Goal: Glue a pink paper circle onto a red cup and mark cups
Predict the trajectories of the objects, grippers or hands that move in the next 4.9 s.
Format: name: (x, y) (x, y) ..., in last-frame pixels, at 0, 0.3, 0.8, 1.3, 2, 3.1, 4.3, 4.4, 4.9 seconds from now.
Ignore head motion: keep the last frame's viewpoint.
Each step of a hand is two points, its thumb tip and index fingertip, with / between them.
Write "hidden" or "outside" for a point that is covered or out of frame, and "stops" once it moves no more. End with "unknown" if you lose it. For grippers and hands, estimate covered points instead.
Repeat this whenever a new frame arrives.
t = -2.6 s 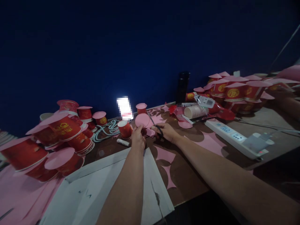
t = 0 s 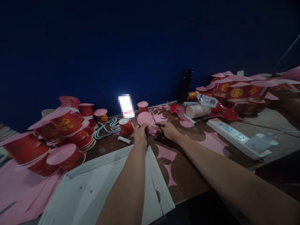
left hand: (148, 122)/(144, 123) (147, 121)/(143, 121) (142, 120)/(138, 121) (140, 120)/(137, 123) unknown

